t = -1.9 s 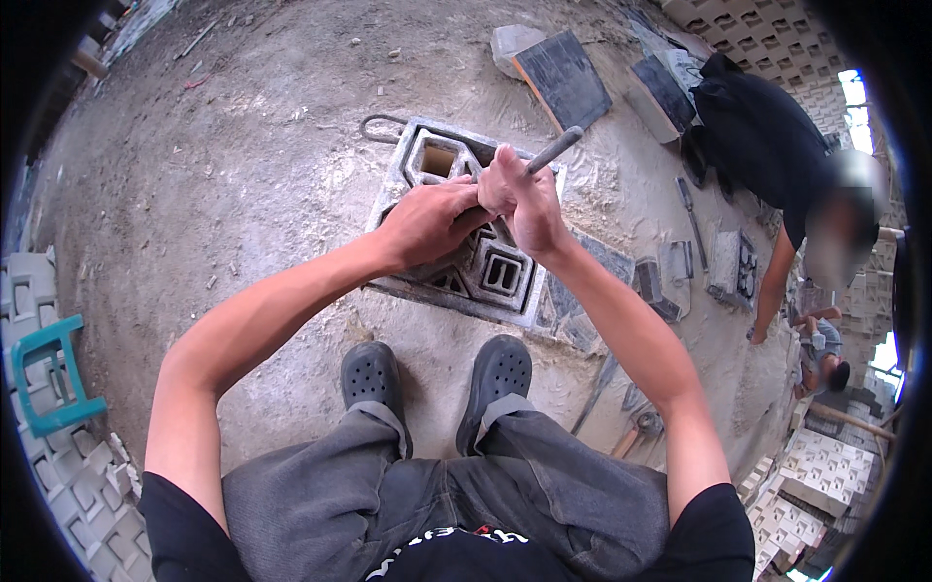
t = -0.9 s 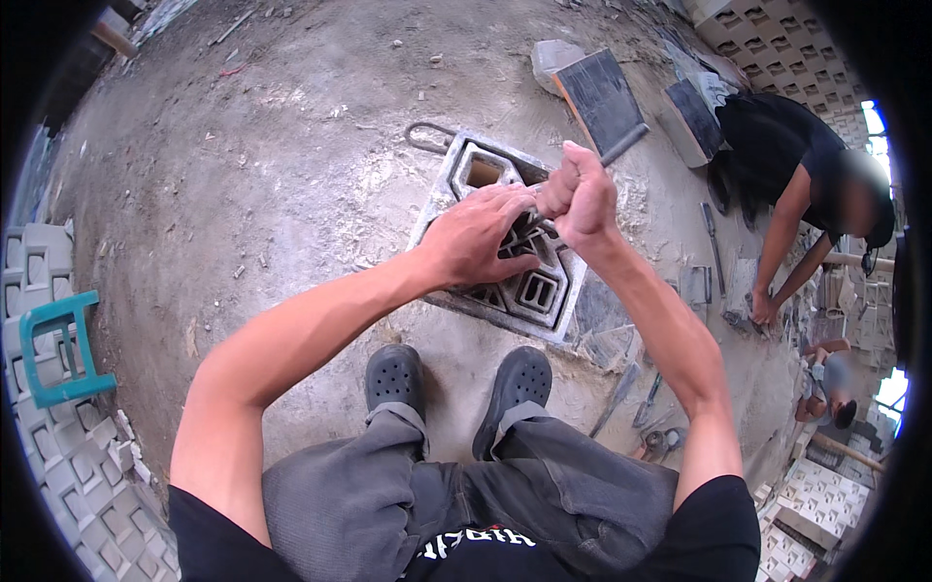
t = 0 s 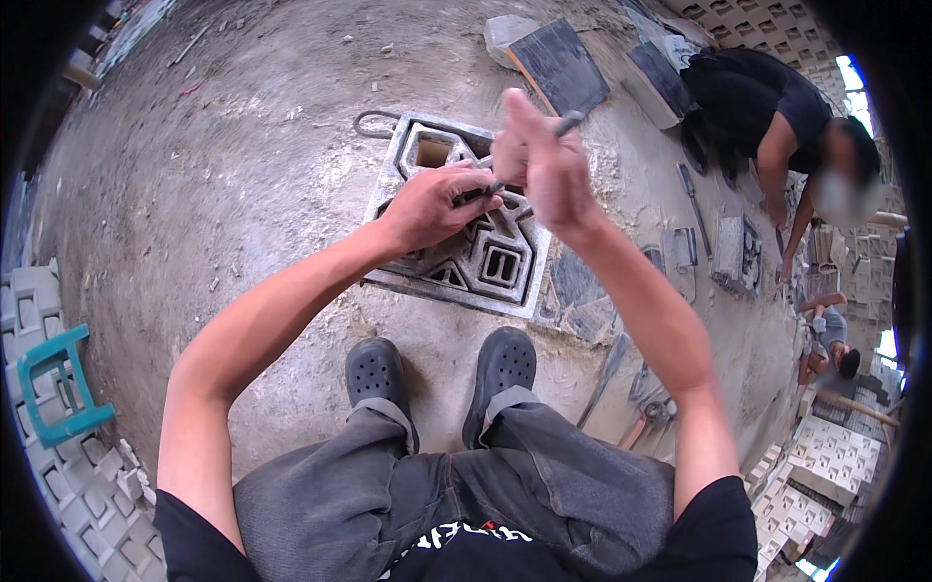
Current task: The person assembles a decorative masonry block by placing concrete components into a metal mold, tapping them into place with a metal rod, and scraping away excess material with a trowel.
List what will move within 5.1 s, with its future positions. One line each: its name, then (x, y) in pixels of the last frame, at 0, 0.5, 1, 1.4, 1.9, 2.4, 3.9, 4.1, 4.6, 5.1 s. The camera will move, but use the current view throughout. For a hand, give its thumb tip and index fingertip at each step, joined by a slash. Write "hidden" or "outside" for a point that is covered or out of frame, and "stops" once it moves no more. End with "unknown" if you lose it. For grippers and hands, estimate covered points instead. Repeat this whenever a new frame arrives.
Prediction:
hooked metal rod: (517, 164) (560, 175) (422, 272) (493, 245) (495, 160) (467, 136) (437, 192) (428, 246) (512, 146) (512, 149)
left hand: (496, 209)/(496, 188) (499, 251)/(506, 167) (490, 216)/(498, 192) (454, 187)/(415, 195) (478, 182)/(427, 210) (434, 149)/(433, 120) (480, 213)/(474, 211) (497, 228)/(501, 214) (512, 194)/(494, 187) (504, 248)/(497, 163)
right hand: (514, 96)/(538, 166) (599, 100)/(603, 151) (354, 353)/(396, 323) (501, 312)/(477, 271) (560, 149)/(568, 89) (580, 231)/(575, 208) (486, 239)/(488, 230) (481, 239)/(481, 232) (516, 122)/(478, 128) (558, 117)/(521, 164)

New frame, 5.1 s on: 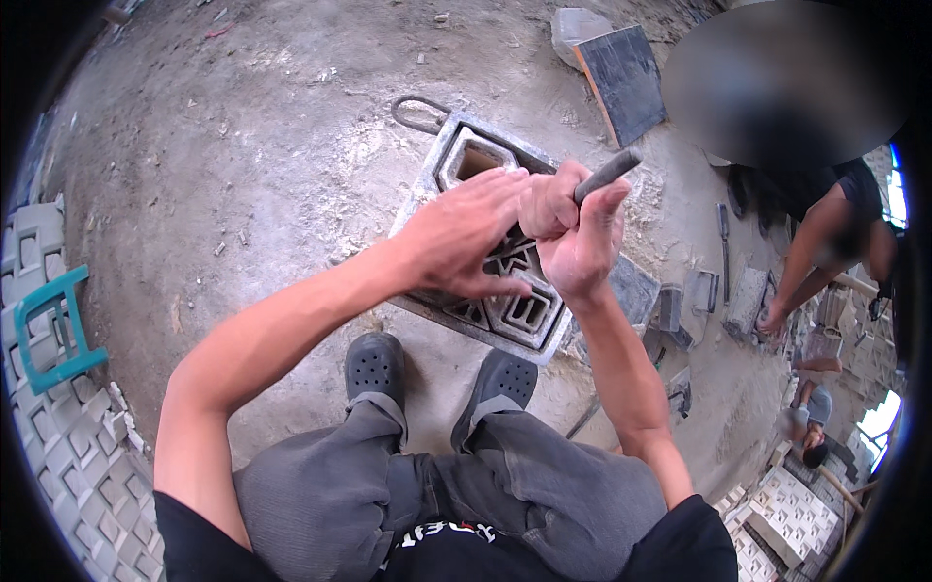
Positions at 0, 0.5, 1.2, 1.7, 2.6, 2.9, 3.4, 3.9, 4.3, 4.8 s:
hooked metal rod: (566, 201) (556, 212) (536, 231) (443, 320) (574, 222) (589, 200) (580, 220) (634, 221) (845, 246) (751, 340)
star-shaped metal mold insert: (510, 252) (510, 252) (510, 252) (510, 252) (516, 229) (518, 223) (516, 241) (530, 254) (663, 296) (678, 328)
left hand: (527, 288)/(540, 193) (511, 278)/(528, 175) (508, 283)/(516, 183) (494, 235)/(518, 182) (548, 246)/(545, 225) (555, 251)/(544, 233) (555, 249)/(547, 230) (593, 238)/(573, 213) (726, 224)/(723, 148) (432, 202)/(448, 171)

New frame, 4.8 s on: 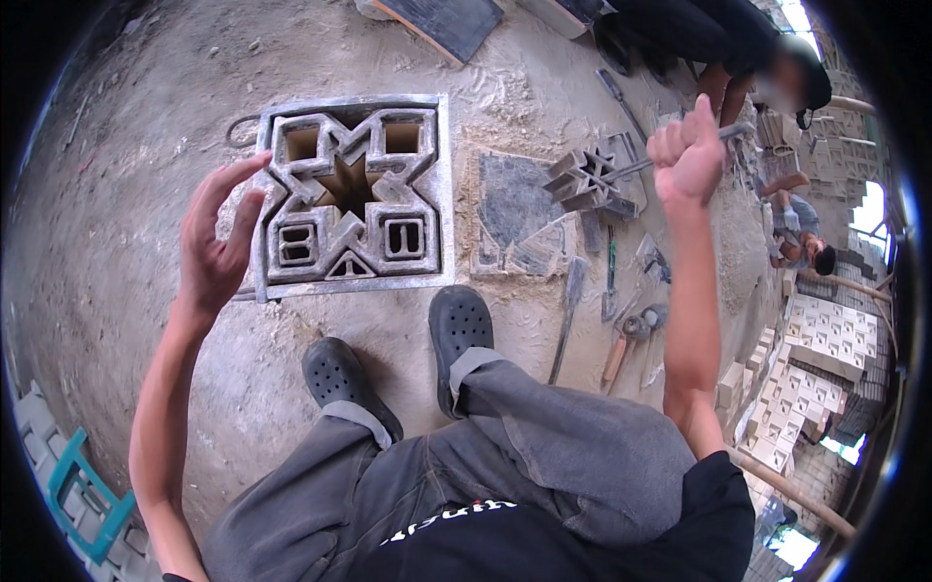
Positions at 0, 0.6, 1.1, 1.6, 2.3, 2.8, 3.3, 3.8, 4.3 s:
hooked metal rod: (673, 154) (688, 144) (658, 117) (624, 108) (650, 163) (586, 128) (547, 139) (450, 170) (393, 198)
star-shaped metal mold insert: (582, 180) (614, 145) (596, 125) (584, 122) stops
left hand: (255, 191)/(259, 159) (256, 193)/(262, 171) (246, 204)/(251, 180) (249, 207)/(253, 183) (243, 220)/(244, 194) (310, 262)/(270, 183) (327, 284)/(277, 174) (369, 300)/(329, 177) (406, 290)/(379, 193)
right hand: (707, 98)/(699, 149) (718, 114)/(705, 141) (682, 89)/(670, 108) (636, 74)/(630, 99) (670, 178)/(657, 167) (632, 57)/(611, 80) (604, 26)/(578, 72) (511, 35)/(476, 86) (429, 62)/(411, 148)

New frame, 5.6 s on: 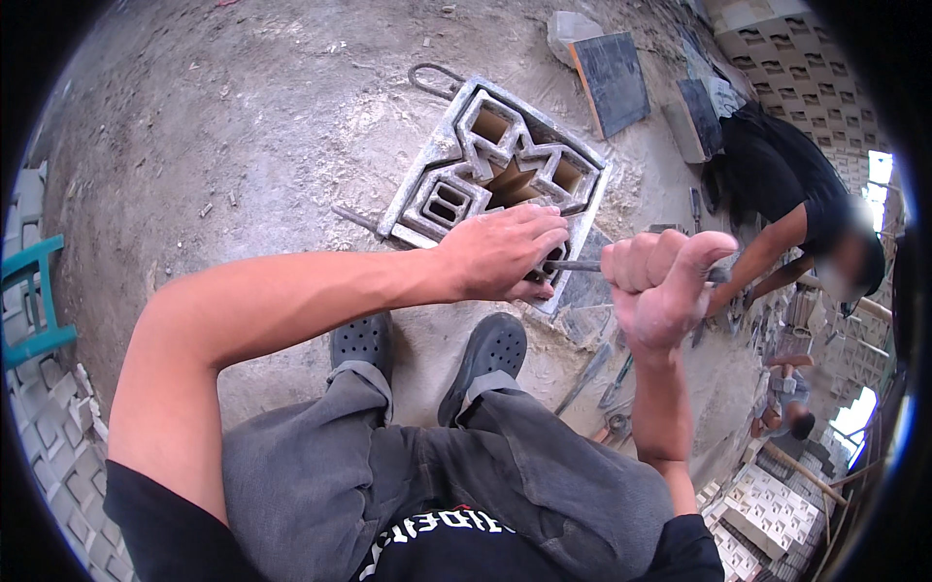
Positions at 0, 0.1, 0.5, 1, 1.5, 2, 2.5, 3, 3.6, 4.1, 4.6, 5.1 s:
hooked metal rod: (626, 269) (636, 264) (759, 295) (758, 354) (718, 370) (695, 368) (678, 342) (673, 321) (645, 241) (487, 267) (464, 295) (522, 158)
square metal mold insert: (545, 265) (546, 261) (618, 253) (686, 325) (678, 344) (656, 345) (662, 324) stops
left hand: (547, 291)/(565, 227) (549, 291)/(569, 226) (538, 293)/(562, 203) (519, 292)/(565, 213) (519, 298)/(563, 221) (517, 299)/(564, 225) (516, 302)/(568, 230) (513, 299)/(565, 216) (433, 273)/(447, 156) (451, 250)/(456, 146) (468, 240)/(482, 156) (470, 239)/(479, 163)

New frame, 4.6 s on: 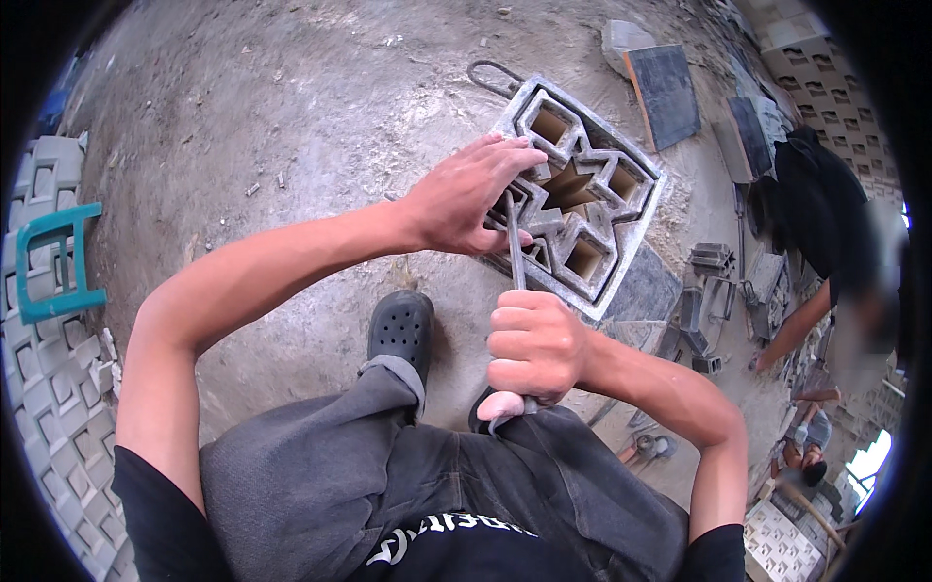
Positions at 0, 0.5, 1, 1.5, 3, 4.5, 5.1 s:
hooked metal rod: (520, 291) (592, 155) (604, 134) (695, 136) (736, 411) (703, 388) (710, 335)
square metal mold insert: (505, 204) (507, 204) (508, 202) (514, 197) (690, 379) (704, 365) (704, 365)
left hand: (524, 238)/(544, 155) (526, 237)/(540, 162) (523, 242)/(529, 144) (511, 250)/(515, 130) (484, 237)/(495, 135) (495, 250)/(507, 144) (514, 278)/(555, 175)
right hand: (480, 411)/(527, 369) (669, 68)/(643, 153) (680, 15)/(660, 131) outside/(732, 140) (777, 427)/(756, 423) (678, 382)/(688, 393) (835, 440)/(769, 409)

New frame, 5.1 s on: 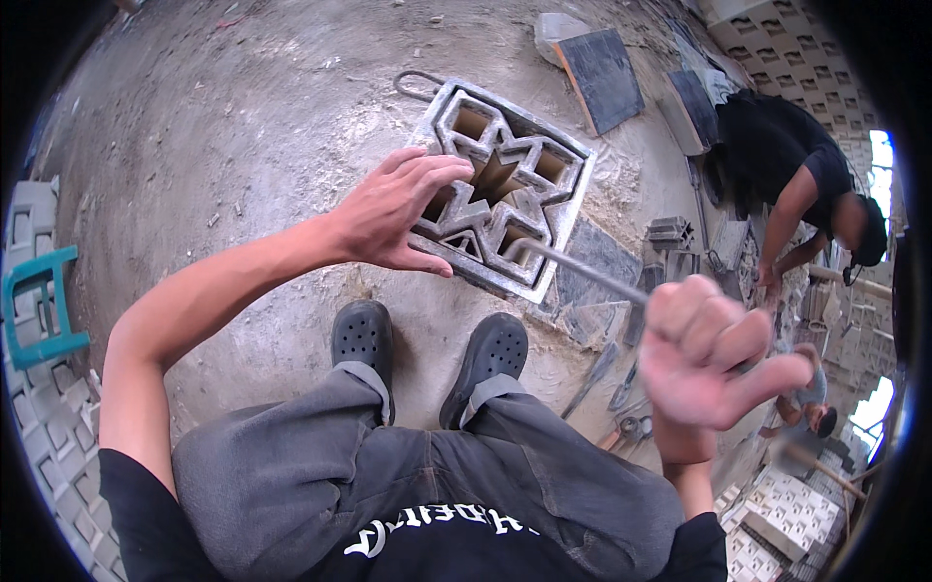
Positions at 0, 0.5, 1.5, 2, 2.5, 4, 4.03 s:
hooked metal rod: (633, 294) (500, 319) (519, 299) (529, 238) (531, 235) (763, 253) (789, 283)
triangular metal mold insert: (463, 243) (463, 243) (463, 243) (463, 243) (472, 248) (572, 222) (599, 230)
left hand: (447, 272)/(471, 168) (453, 277)/(475, 218) (451, 246)/(455, 236) (465, 275)/(477, 227) (491, 289)/(506, 217) (579, 257)/(601, 201) (604, 266)/(630, 211)
right hand: (807, 384)/(719, 362) (504, 452)/(548, 403) (550, 370)/(546, 353) (623, 201)/(566, 259) (520, 168)/(534, 257) unknown

